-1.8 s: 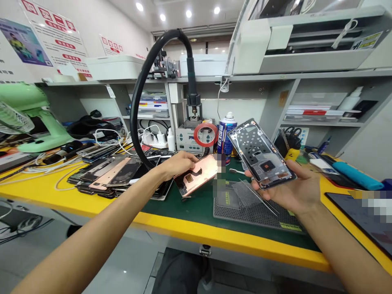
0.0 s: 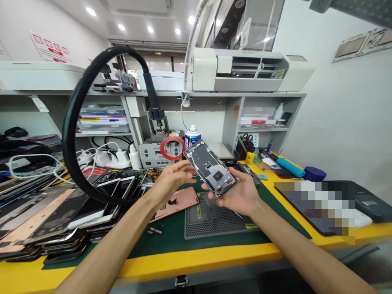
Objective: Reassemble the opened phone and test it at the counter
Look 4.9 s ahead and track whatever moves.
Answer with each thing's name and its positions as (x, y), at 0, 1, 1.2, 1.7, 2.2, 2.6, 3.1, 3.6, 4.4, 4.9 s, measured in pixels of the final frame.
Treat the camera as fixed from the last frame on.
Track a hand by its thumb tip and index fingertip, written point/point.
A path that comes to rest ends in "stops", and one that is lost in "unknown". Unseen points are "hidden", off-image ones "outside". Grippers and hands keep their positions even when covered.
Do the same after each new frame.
opened phone chassis: (209, 169) (181, 171) (180, 171) (180, 171) (178, 172) (177, 172) (177, 171) (175, 169) (178, 174) (186, 176)
perforated metal tweezers: hidden (218, 198) (220, 203) (224, 204) (227, 204) (227, 204) (227, 204) (234, 166) (229, 171) (225, 176)
clear plastic sheet: (216, 209) (216, 209) (216, 209) (201, 203) (217, 176) (216, 177) hidden hidden hidden hidden
left hand: (193, 175)/(200, 164) (178, 151)/(192, 153) (177, 152)/(191, 154) (176, 152)/(189, 154) (173, 151)/(185, 153) (171, 151)/(184, 152) (171, 151)/(183, 152) (172, 150)/(185, 151) (172, 148)/(193, 154) (182, 155)/(202, 161)
right hand: (225, 169)/(207, 175) (214, 205)/(222, 202) (216, 199)/(221, 203) (204, 215)/(209, 212) (220, 173)/(222, 174) (214, 170)/(216, 171) (216, 179)/(220, 178) (236, 172)/(237, 169) (190, 202)/(190, 210) (196, 177)/(200, 198)

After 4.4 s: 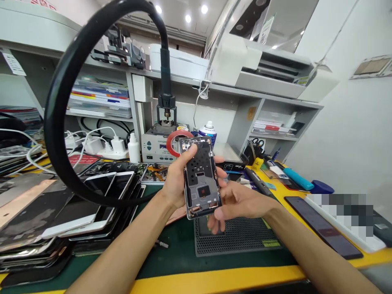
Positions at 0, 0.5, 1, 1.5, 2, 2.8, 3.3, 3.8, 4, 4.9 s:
opened phone chassis: (200, 178) (207, 182) (212, 187) (211, 188) (221, 169) (229, 162) (229, 164) (223, 168) (221, 170) (214, 177)
left hand: (194, 145)/(219, 156) (205, 154)/(225, 165) (213, 163)/(228, 173) (203, 157)/(230, 172) (212, 162)/(226, 167) (215, 171)/(215, 171) (214, 171)/(212, 169) (213, 160)/(207, 164) (212, 161)/(209, 160) (202, 157)/(203, 158)
right hand: (216, 217)/(211, 224) (218, 184)/(220, 208) (224, 176)/(221, 210) (226, 186)/(225, 215) (231, 185)/(224, 198) (238, 179)/(231, 193) (236, 181)/(231, 198) (232, 183)/(228, 201) (231, 185)/(228, 203) (224, 191)/(223, 208)

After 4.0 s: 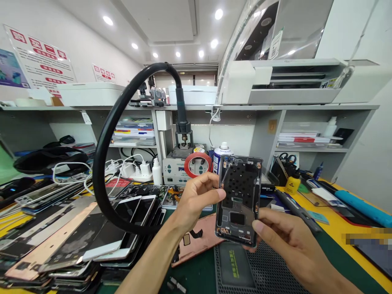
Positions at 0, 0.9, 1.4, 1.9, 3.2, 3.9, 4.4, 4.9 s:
opened phone chassis: (239, 200) (231, 209) (229, 208) (230, 209) (231, 218) (232, 206) (233, 203) (236, 205)
left hand: (226, 191)/(223, 188) (215, 186)/(216, 187) (216, 179)/(216, 188) (214, 180)/(217, 185) (210, 171)/(210, 183) (213, 172)/(216, 178) (217, 175)/(218, 177) (221, 178)/(222, 180)
right hand: (253, 221)/(252, 244) (244, 227)/(247, 249) (244, 227)/(243, 247) (245, 227)/(249, 249) (244, 226)/(238, 243) (248, 223)/(245, 239) (249, 223)/(247, 238) (241, 223)/(242, 228)

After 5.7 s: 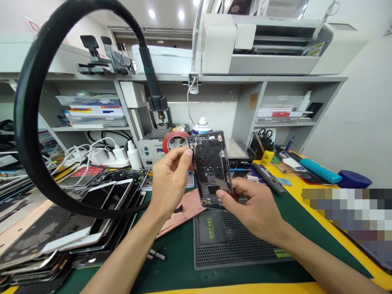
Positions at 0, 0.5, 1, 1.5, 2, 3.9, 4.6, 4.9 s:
opened phone chassis: (211, 170) (225, 155) (227, 159) (227, 159) (228, 153) (196, 186) (218, 156) (216, 165)
left hand: (193, 150)/(198, 154) (221, 172)/(217, 167) (221, 177)/(216, 175) (220, 178)/(215, 176) (219, 174)/(216, 164) (230, 235)/(235, 164) (219, 169)/(221, 158) (217, 168)/(220, 157)
right hand: (219, 191)/(224, 201) (228, 178)/(225, 178) (224, 183)/(226, 183) (225, 183)/(227, 183) (228, 177)/(225, 180) (247, 213)/(244, 208) (237, 183)/(233, 188) (231, 186)/(231, 185)

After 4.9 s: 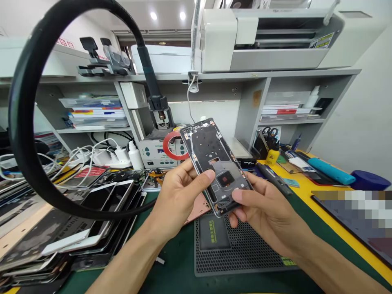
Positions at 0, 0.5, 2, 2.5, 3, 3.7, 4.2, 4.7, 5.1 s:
opened phone chassis: (216, 167) (216, 164) (222, 170) (218, 174) (217, 172) (215, 173) (214, 181) (213, 180) (212, 171)
left hand: (217, 170)/(221, 157) (217, 171)/(222, 160) (223, 182)/(225, 174) (221, 183)/(223, 172) (219, 182)/(224, 170) (218, 183)/(222, 171) (212, 181)/(215, 183) (212, 181)/(215, 179) (211, 173)/(216, 165)
right hand: (233, 189)/(232, 188) (233, 192)/(231, 192) (229, 195)/(223, 194) (228, 197)/(219, 189) (229, 198)/(229, 197) (226, 196)/(221, 188) (226, 193)/(221, 189) (224, 192)/(222, 194) (222, 196)/(213, 190)

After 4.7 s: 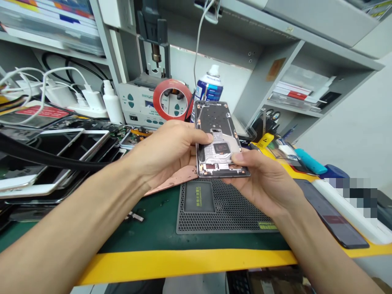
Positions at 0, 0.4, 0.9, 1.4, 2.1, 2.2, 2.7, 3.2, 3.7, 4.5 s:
opened phone chassis: (219, 140) (221, 129) (205, 137) (188, 125) (198, 141) (196, 139) (200, 145) (202, 153) stops
perforated metal tweezers: hidden hidden (280, 152) (239, 164) (254, 136) (265, 133) (294, 141) (290, 169) (280, 169) (282, 170)
left hand: (216, 141)/(223, 139) (220, 129)/(224, 125) (194, 101)/(231, 129) (172, 85)/(213, 99) (184, 100)/(227, 122) (182, 99)/(225, 120) (182, 105)/(219, 125) (206, 128)/(219, 138) (203, 129)/(216, 136) (204, 129)/(215, 134)
right hand: (230, 156)/(228, 157) (229, 158)/(218, 151) (230, 163)/(212, 174) (263, 176)/(263, 180) (259, 147)/(263, 150) (266, 134)/(269, 138) (253, 146)/(245, 149) (238, 161)/(238, 170) (235, 162)/(233, 168) (236, 162)/(232, 167)

